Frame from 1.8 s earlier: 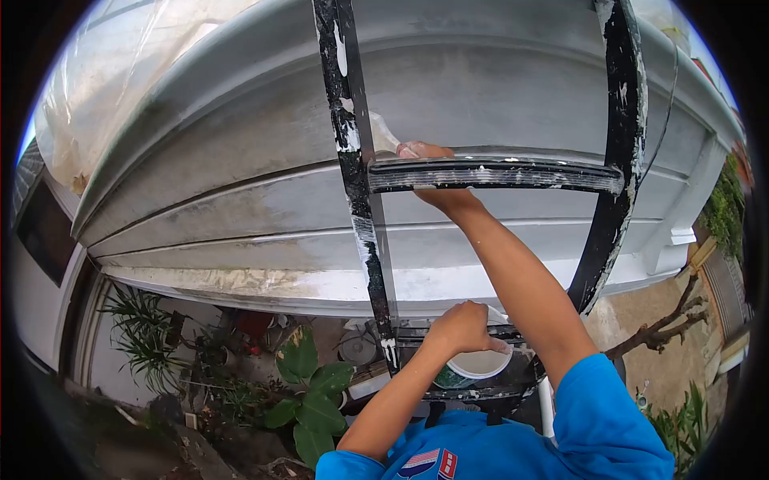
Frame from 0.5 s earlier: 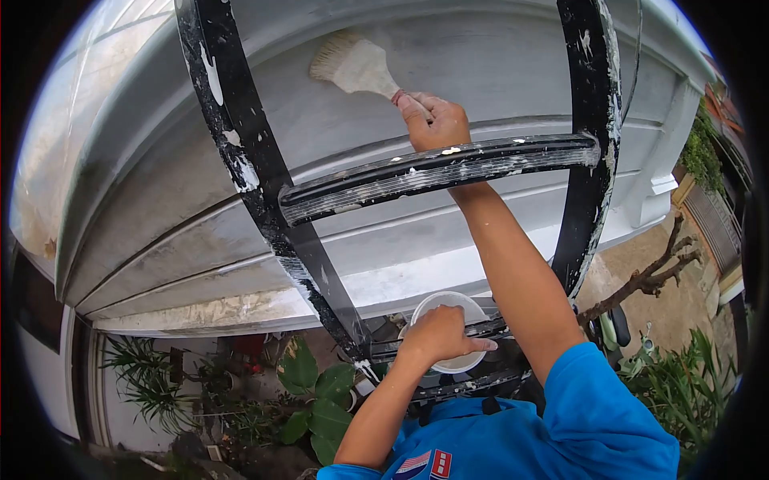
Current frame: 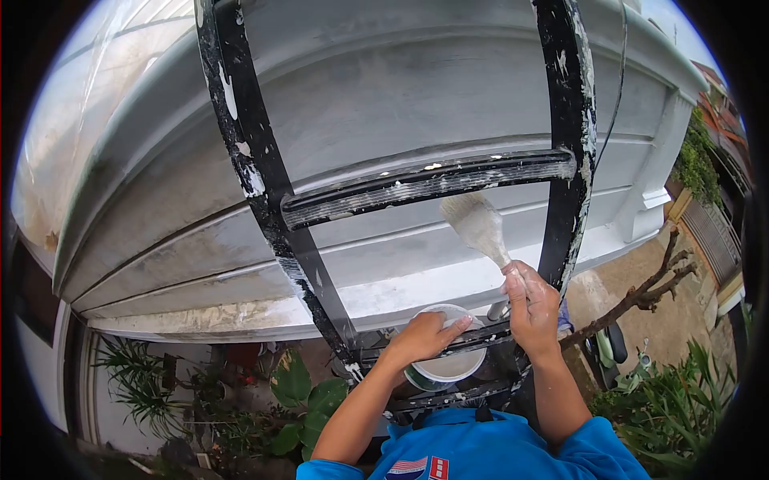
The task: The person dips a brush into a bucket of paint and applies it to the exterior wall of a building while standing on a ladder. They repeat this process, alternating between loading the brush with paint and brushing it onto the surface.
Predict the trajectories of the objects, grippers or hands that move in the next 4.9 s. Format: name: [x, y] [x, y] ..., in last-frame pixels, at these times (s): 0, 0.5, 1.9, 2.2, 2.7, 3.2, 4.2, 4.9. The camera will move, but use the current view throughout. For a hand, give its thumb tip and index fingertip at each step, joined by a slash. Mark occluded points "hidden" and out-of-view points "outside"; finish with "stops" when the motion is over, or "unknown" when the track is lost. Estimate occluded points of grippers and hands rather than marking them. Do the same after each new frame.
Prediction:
white paintbrush: [483, 232] [513, 282] [480, 251] [445, 246] [424, 211] [422, 208] [409, 196] [406, 181]
white paint bucket: [445, 350] [438, 326] [418, 295] [416, 297] [419, 306] [419, 297] [426, 285] [392, 279]
left hand: [470, 322]/[446, 331] [435, 300]/[432, 314] [394, 256]/[397, 278] [384, 258]/[390, 280] [382, 271]/[394, 279] [286, 349]/[284, 344] [372, 254]/[382, 255] [362, 245]/[369, 245]
right hand: [513, 275]/[508, 263] [553, 311]/[553, 296] [502, 288]/[510, 270] [454, 280]/[454, 286] [400, 249]/[411, 245] [394, 254]/[405, 238] [407, 242]/[415, 228] [415, 229]/[427, 237]

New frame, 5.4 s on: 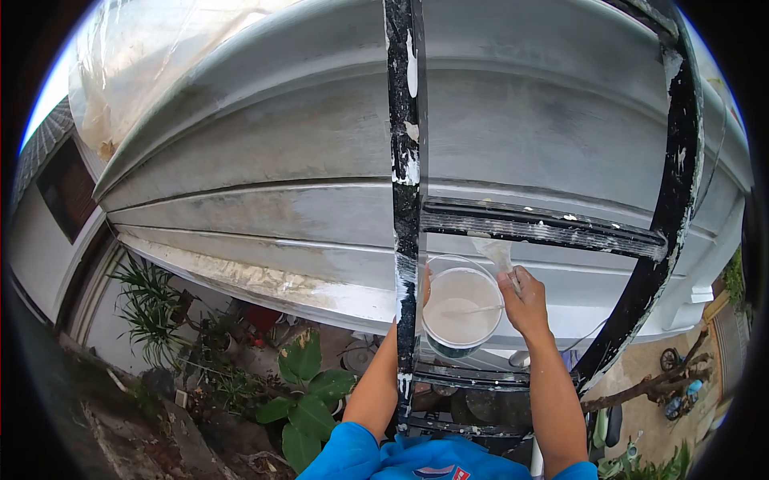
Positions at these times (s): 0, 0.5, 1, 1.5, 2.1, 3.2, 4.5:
white paintbrush: [497, 254] [492, 280] [469, 302] [450, 319] [485, 318] [452, 157] [637, 177]
left hand: [429, 264]/[430, 259] [422, 266]/[419, 258] [425, 270]/[429, 269] [426, 268]/[431, 268] [425, 265]/[428, 267] [424, 265]/[428, 275] [424, 266]/[426, 268]
right hand: [500, 274]/[508, 284] [514, 294]/[518, 292] [461, 311]/[456, 308] [464, 309]/[462, 305] [516, 331]/[513, 323] [474, 202]/[479, 185] [627, 203]/[622, 196]

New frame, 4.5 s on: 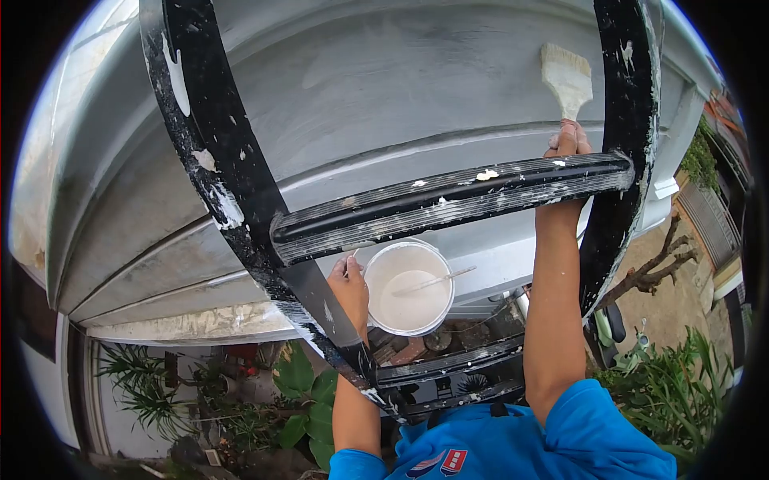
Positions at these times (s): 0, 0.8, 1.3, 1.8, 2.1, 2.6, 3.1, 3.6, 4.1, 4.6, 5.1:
white paintbrush: [568, 89] [568, 131] [288, 172] [555, 89] [283, 157] [589, 103] [290, 166] [552, 122] [447, 145] [381, 163] [567, 128]
white paint bucket: [408, 288] [409, 288] [407, 302] [409, 287] [406, 302] [408, 287] [403, 299] [409, 287] [409, 290] [390, 303] [410, 290]
right hand: [564, 122]/[554, 115] [532, 202]/[545, 191] [339, 232]/[330, 198] [518, 149]/[550, 124] [342, 224]/[335, 166] [565, 138]/[586, 126] [350, 224]/[337, 182] [525, 197]/[528, 191] [491, 208]/[489, 204] [399, 259]/[404, 253] [548, 191]/[549, 182]

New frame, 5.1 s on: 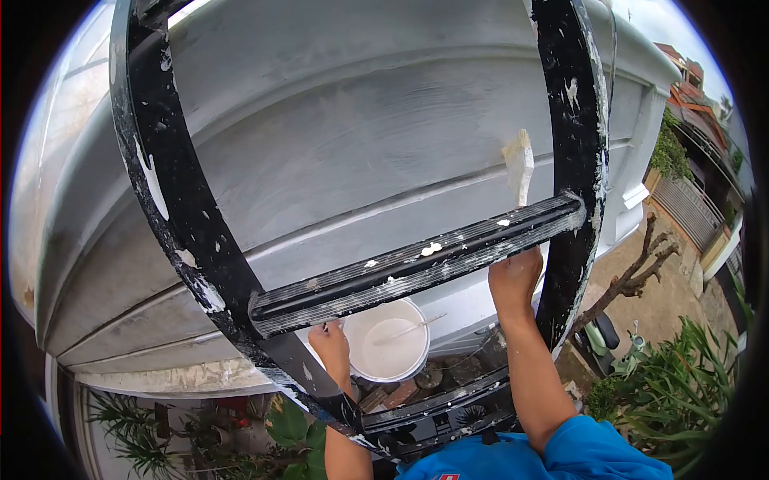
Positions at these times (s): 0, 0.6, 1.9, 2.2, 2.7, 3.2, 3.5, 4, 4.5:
white paintbrush: [520, 172] [422, 163] [310, 205] [306, 225] [464, 173] [367, 226] [451, 194] [304, 231] [415, 309]
right hand: [506, 236]/[506, 227] [464, 212]/[463, 196] [334, 298]/[328, 246] [377, 289]/[365, 269] [446, 265]/[446, 251] [419, 272]/[414, 271] [447, 272]/[454, 261] [354, 282]/[341, 260] [463, 325]/[457, 309]

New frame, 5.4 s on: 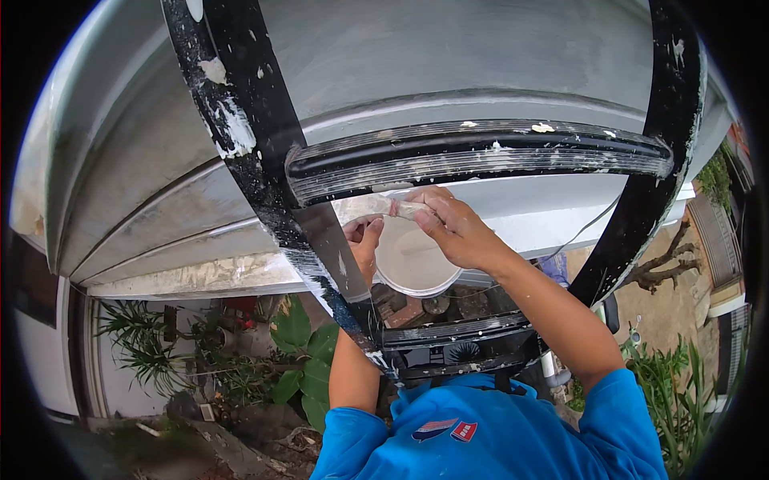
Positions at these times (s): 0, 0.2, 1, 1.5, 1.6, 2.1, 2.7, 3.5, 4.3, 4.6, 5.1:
white paintbrush: [367, 209] [378, 202] [354, 224] [356, 255] [338, 261] [270, 280] [308, 270] [377, 253] hidden hidden [396, 254]
white paint bucket: [417, 254] [420, 255] [429, 259] [424, 250] [424, 251] [402, 245] [399, 246] [407, 244] stops
left hand: [383, 223]/[381, 218] [397, 229]/[395, 214] [380, 240]/[389, 224] [347, 239]/[355, 232] [331, 248]/[340, 242] [325, 298]/[321, 288] [334, 331]/[338, 320] [346, 279]/[346, 268] [381, 251]/[384, 246] [383, 253]/[384, 248] [377, 255]/[372, 252]
right hand: [417, 216]/[413, 208] [401, 208]/[401, 197] [409, 243]/[390, 210] [416, 234]/[397, 211] [409, 227]/[399, 212] [379, 206]/[390, 200] [386, 189]/[401, 181] [409, 185]/[421, 199] [408, 191]/[421, 202] stops

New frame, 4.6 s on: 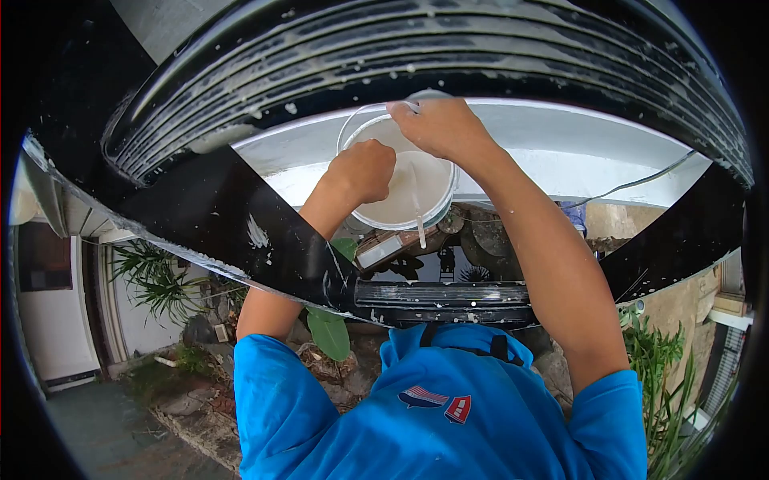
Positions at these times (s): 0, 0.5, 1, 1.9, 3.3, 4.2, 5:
white paintbrush: hidden [385, 186] [364, 190] [350, 190] [74, 90] [70, 95] hidden
left hand: [371, 182]/[374, 176] [360, 186]/[355, 182] [326, 215]/[322, 206] [312, 245]/[314, 228] [89, 122]/[91, 117] [90, 135]/[85, 129] [37, 173]/[37, 170]
right hand: [397, 108]/[419, 126] [398, 111]/[419, 127] [408, 101]/[404, 87] [404, 107]/[415, 86] [394, 105]/[400, 89] [391, 101]/[419, 109] [394, 103]/[420, 111]

